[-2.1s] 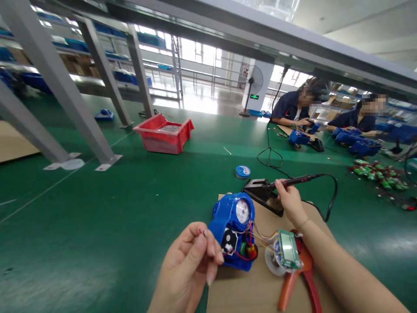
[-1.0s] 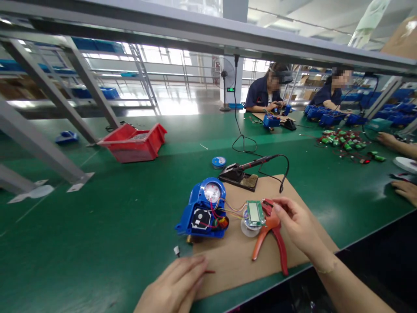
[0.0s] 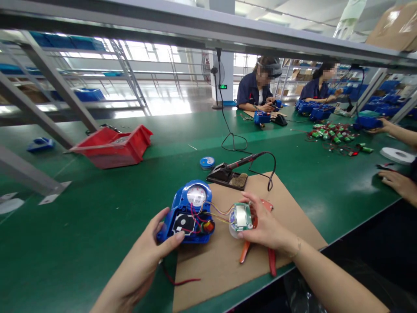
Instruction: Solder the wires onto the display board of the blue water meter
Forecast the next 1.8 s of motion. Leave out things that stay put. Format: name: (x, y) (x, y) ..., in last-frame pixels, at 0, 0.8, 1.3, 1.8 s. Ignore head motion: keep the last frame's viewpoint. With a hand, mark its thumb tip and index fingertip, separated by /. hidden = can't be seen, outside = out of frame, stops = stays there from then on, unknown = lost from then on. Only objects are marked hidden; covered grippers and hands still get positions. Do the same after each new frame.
blue water meter: (189, 215) (117, 246) outside outside
green display board: (242, 217) (191, 219) (41, 304) (47, 308)
left hand: (183, 228)/(170, 209) (92, 263)/(103, 258) outside outside
right hand: (241, 237)/(241, 196) (186, 236)/(189, 203) outside/(45, 277) outside/(66, 267)

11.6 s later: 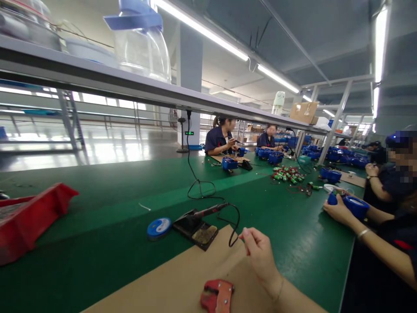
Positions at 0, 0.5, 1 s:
right hand: (245, 229)/(239, 241) (243, 233)/(238, 245) (235, 312)/(225, 306)

